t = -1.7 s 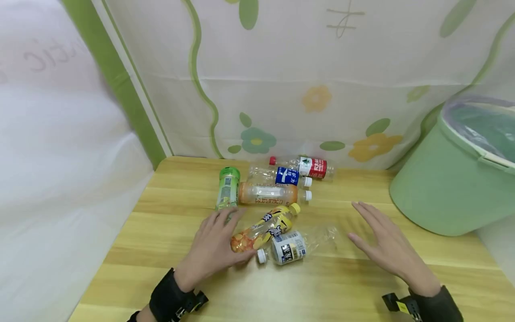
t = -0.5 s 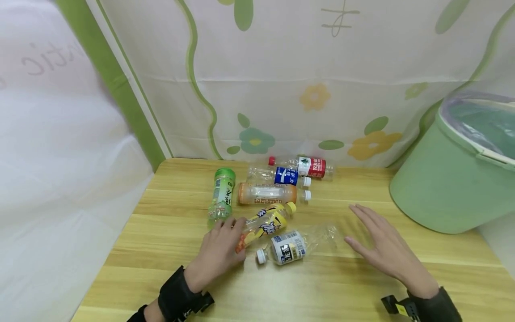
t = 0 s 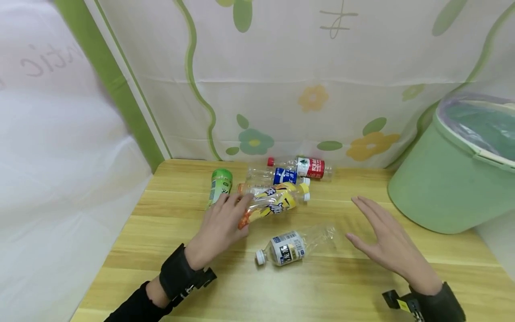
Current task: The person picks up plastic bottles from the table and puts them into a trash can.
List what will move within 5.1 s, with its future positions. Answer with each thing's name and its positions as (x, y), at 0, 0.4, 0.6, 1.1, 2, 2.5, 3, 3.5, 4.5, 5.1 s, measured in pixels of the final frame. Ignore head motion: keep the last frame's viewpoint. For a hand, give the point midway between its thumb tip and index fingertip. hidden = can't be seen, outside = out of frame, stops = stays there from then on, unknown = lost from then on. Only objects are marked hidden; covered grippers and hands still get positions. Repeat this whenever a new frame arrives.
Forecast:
yellow and orange labeled bottle: (272, 203) (295, 203) (305, 204) (321, 220) (328, 233) (327, 232) (331, 228) (336, 229) (364, 210) (440, 158)
left hand: (250, 212) (274, 210) (285, 211) (301, 222) (312, 233) (310, 233) (256, 207) (212, 214) (207, 220) (206, 219)
right hand: (352, 219) (352, 218) (352, 217) (346, 224) (342, 236) (344, 236) (355, 233) (358, 236) (384, 215) (475, 162)

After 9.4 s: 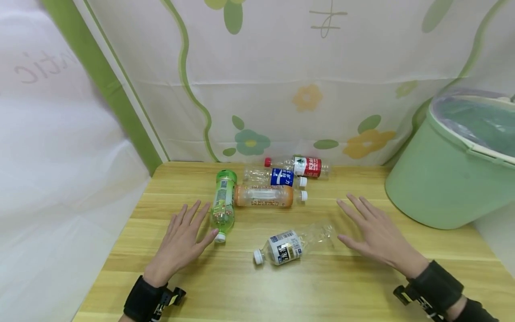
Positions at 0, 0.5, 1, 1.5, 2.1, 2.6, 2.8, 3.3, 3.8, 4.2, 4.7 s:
clear bottle with white and black label: (294, 245) (294, 245) (294, 245) (294, 244) (295, 244) (295, 238) (299, 235) (315, 233) (326, 235) stops
left hand: (212, 220) (223, 222) (269, 236) (291, 250) (288, 248) (287, 242) (290, 238) (306, 235) (317, 238) (316, 239) (313, 241)
right hand: (341, 221) (341, 224) (341, 225) (340, 225) (340, 226) (340, 224) (338, 225) (333, 231) (337, 235) (339, 235) (342, 234)

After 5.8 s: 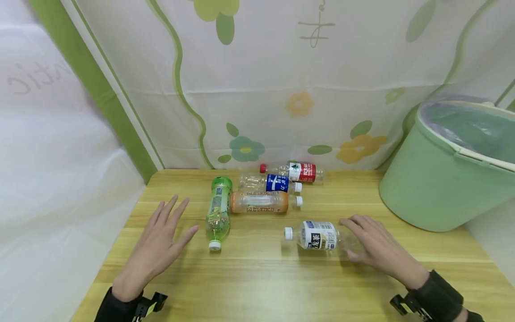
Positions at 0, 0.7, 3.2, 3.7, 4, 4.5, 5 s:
left hand: (191, 216) (185, 227) unknown

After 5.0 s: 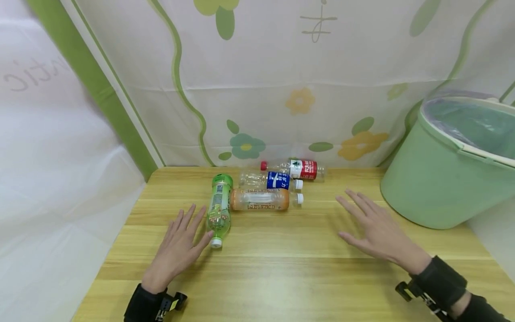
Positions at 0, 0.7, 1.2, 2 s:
left hand: (207, 221) (212, 210) (216, 209) (206, 217)

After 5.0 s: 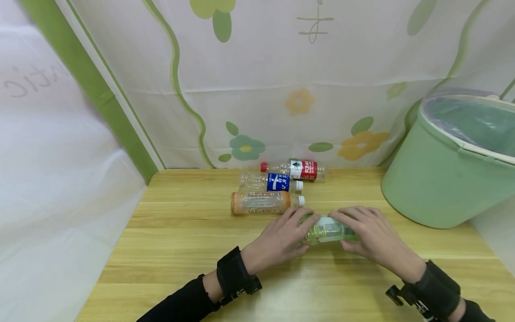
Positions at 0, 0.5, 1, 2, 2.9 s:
green bottle with white cap: (323, 231) (322, 231) (323, 230) (326, 231) (339, 209)
left hand: (315, 233) (306, 233) (264, 208) (225, 211) unknown
right hand: (337, 231) (338, 232) (342, 232) (343, 232) (359, 212)

